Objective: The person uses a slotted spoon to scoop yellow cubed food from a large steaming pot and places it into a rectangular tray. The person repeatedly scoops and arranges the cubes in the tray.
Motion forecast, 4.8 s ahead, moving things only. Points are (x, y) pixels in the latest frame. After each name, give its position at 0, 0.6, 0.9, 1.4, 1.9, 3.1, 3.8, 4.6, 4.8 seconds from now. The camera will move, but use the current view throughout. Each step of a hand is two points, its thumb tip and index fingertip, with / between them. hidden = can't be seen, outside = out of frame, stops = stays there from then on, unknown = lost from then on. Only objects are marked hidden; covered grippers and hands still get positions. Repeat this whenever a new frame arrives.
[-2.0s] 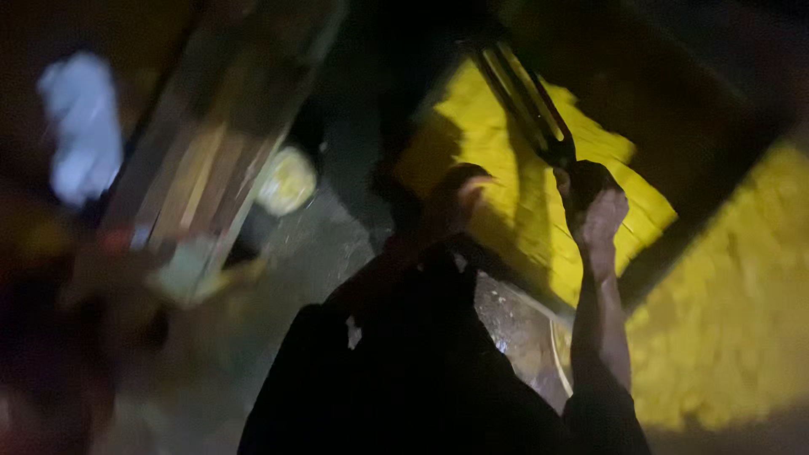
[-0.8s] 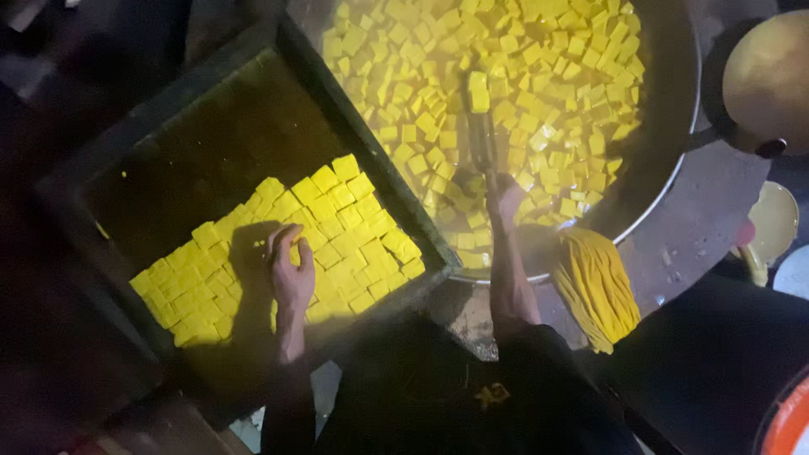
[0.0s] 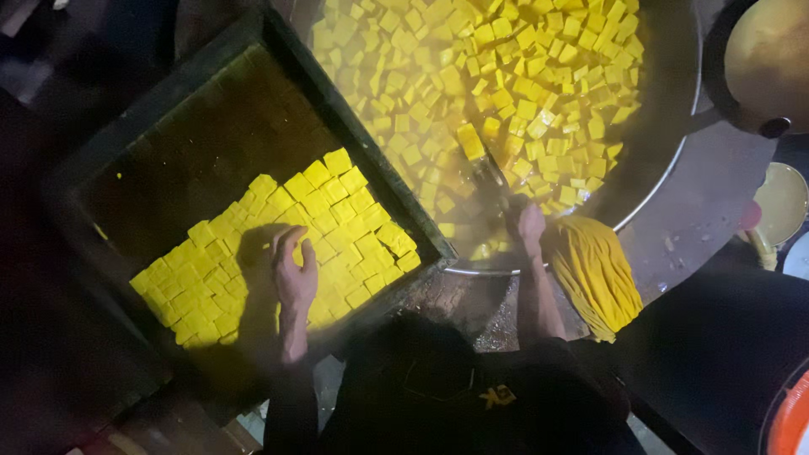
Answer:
long dark slotted spoon: (487, 171) (453, 128) (366, 118) (401, 74) (493, 180) (157, 324) (517, 206) (517, 151) (513, 145)
scoop of yellow food cubes: (470, 140) (426, 103) (308, 124) (312, 146) (319, 157) stops
left hand: (308, 241)/(303, 228) (296, 242)/(290, 231) (260, 244)/(252, 235) (299, 159)/(287, 144) (315, 199)/(298, 179) (271, 338)/(249, 333) (346, 230)/(337, 217) stops
right hand: (501, 198)/(520, 202) (491, 168)/(501, 169) (419, 123)/(421, 114) (458, 108)/(466, 108) (514, 203)/(518, 207) (213, 313)/(215, 301) (534, 229)/(556, 237) (533, 168)/(541, 166) (533, 161)/(538, 158)

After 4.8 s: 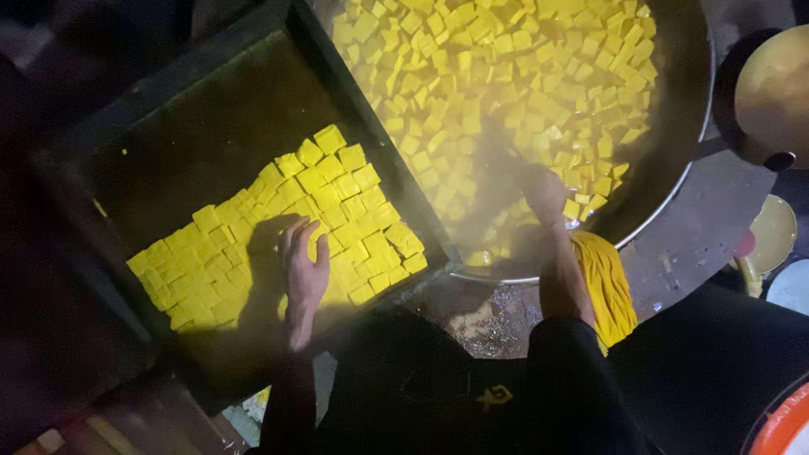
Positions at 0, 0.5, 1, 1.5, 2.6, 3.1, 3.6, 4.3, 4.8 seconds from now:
long dark slotted spoon: (503, 158) (480, 140) (274, 152) (208, 170) (406, 90) (475, 215) (454, 148) (366, 118) (265, 155)
scoop of yellow food cubes: hidden (451, 110) (208, 150) (132, 227) (132, 227) (132, 227) (132, 227) hidden hidden
scoop of yellow food cubes: hidden hidden hidden hidden hidden hidden (440, 106) (313, 87) (192, 199)
left hand: (324, 236)/(316, 222) (326, 239)/(317, 224) (261, 275)/(247, 264) (125, 275)/(87, 271) (112, 225)/(95, 214) (219, 260)/(190, 247) (234, 267)/(214, 253) (214, 281)/(194, 273) (143, 286)/(123, 280)
right hand: (521, 176)/(526, 174) (508, 168)/(510, 164) (332, 149)/(340, 142) (227, 156)/(226, 139) (427, 148)/(441, 148) (494, 242)/(505, 251) (456, 183)/(467, 190) (406, 148)/(412, 141) (299, 144)/(299, 131)

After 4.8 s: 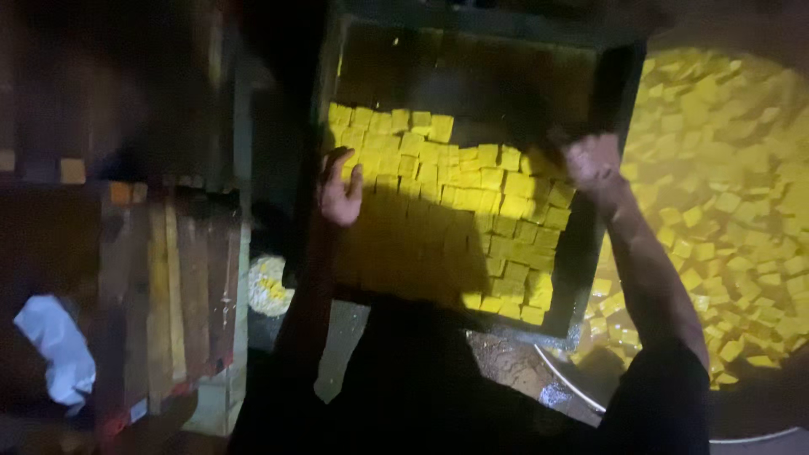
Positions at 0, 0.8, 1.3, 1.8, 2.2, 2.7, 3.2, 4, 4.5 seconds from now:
long dark slotted spoon: (516, 133) (624, 320) (667, 245) (635, 240) (630, 297) (678, 213) (563, 140) (617, 300) (623, 270)
scoop of yellow food cubes: hidden hidden (662, 195) (633, 195) (641, 259) (686, 163) (493, 114) (472, 124) (472, 124)
left hand: (364, 163)/(355, 147) (438, 199)/(431, 179) (451, 216)/(447, 199) (447, 217)/(445, 200) (449, 213)/(448, 198) (442, 209)/(442, 195) (395, 185)/(389, 168) (464, 176)/(471, 154) (474, 220)/(479, 202)
right hand: (555, 146)/(563, 136) (615, 354)/(609, 365) (660, 277)/(662, 282) (639, 281)/(629, 286) (619, 315)/(617, 325) (663, 264)/(662, 263) (609, 167)/(619, 160) (617, 331)/(608, 345) (604, 291)/(602, 301)

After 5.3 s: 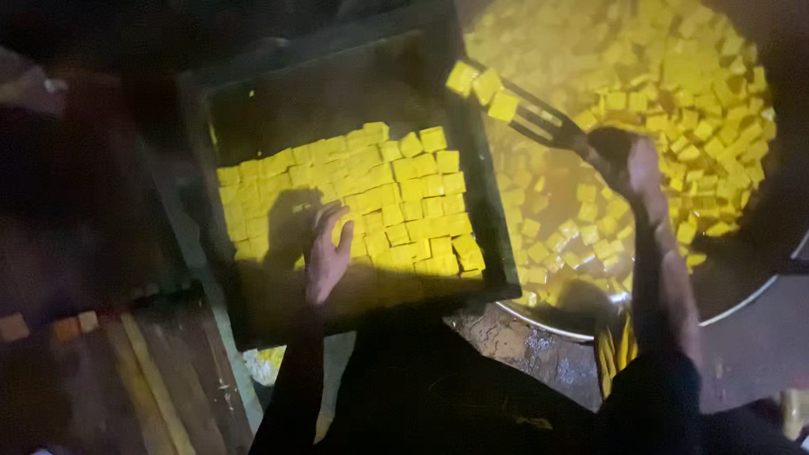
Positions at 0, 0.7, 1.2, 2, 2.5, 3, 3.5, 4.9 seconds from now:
long dark slotted spoon: (537, 123) (592, 128) (560, 263) (595, 201) (579, 171) (389, 121) (347, 135) (586, 220)
scoop of yellow food cubes: (484, 88) (431, 110) (405, 121) (405, 121) (405, 121) hidden hidden hidden
scoop of yellow food cubes: hidden hidden hidden (569, 164) (561, 131) (328, 106) (244, 170) (244, 170)
left hand: (351, 225)/(345, 209) (438, 120)/(427, 91) (439, 203)/(436, 178) (379, 232)/(373, 219) (391, 225)/(387, 210) (332, 250)/(323, 238) (221, 273)/(206, 267) (330, 249)/(322, 233)
right hand: (581, 148)/(589, 141) (597, 183)/(599, 196) (566, 297)/(571, 308) (604, 228)/(613, 227) (592, 206)/(600, 207) (442, 145)/(446, 132) (373, 155)/(361, 134) (602, 251)/(605, 255)

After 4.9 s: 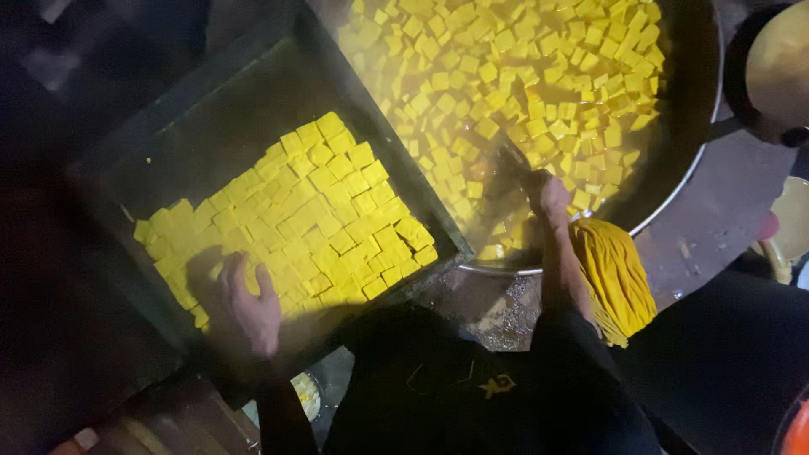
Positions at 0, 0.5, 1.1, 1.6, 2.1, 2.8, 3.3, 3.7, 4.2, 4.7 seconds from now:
long dark slotted spoon: (511, 154) (463, 113) (275, 111) (397, 65) (505, 204) (469, 145) (500, 173) (480, 113) (295, 111) (329, 90)
scoop of yellow food cubes: (480, 120) (425, 76) (204, 186) (204, 186) (204, 186) (204, 186) (204, 186) (204, 186) (204, 186) hidden
scoop of yellow food cubes: hidden hidden hidden hidden hidden (446, 108) (494, 146) (462, 78) (247, 128) (251, 143)
left hand: (261, 266)/(246, 253) (269, 262)/(256, 252) (189, 295)/(173, 290) (158, 222)/(150, 216) (260, 271)/(241, 257) (288, 267)/(277, 255) (288, 263)/(279, 252) (283, 266)/(273, 257) (218, 285)/(206, 279) (236, 145)/(218, 130)
right hand: (534, 178)/(538, 181) (491, 143)/(499, 138) (325, 115)/(338, 101) (440, 118)/(451, 123) (512, 220)/(526, 225) (479, 170)/(488, 178) (505, 203)/(514, 212) (496, 147)/(504, 151) (339, 96)/(349, 83) (352, 99)/(372, 96)

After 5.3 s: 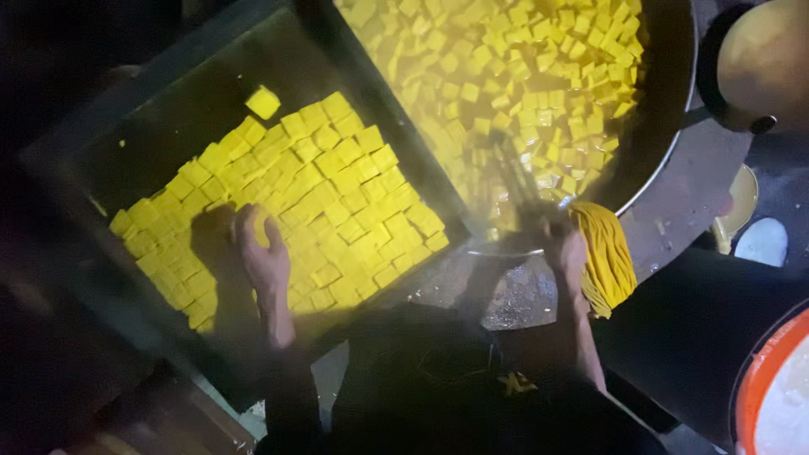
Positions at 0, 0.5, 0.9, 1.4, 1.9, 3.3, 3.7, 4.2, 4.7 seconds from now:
long dark slotted spoon: (518, 187) (485, 180) (485, 159) (472, 129) (446, 71) (526, 172) (517, 184) (507, 137) (471, 132)
scoop of yellow food cubes: hidden hidden hidden hidden (397, 40) (321, 107) (312, 86) stops
left hand: (272, 215)/(259, 202) (310, 219)/(301, 206) (306, 222)/(298, 210) (300, 227)/(292, 214) (281, 244)/(270, 234) (336, 107)/(338, 96) (344, 202)/(337, 178) (307, 228)/(300, 212) (314, 228)/(306, 212)
right hand: (540, 216)/(551, 220) (497, 197)/(499, 202) (490, 175)/(497, 178) (489, 160)/(490, 158) (478, 93)/(486, 89) (547, 211)/(549, 219) (547, 234)/(556, 235) (523, 165)/(537, 169) (475, 157)/(474, 153)

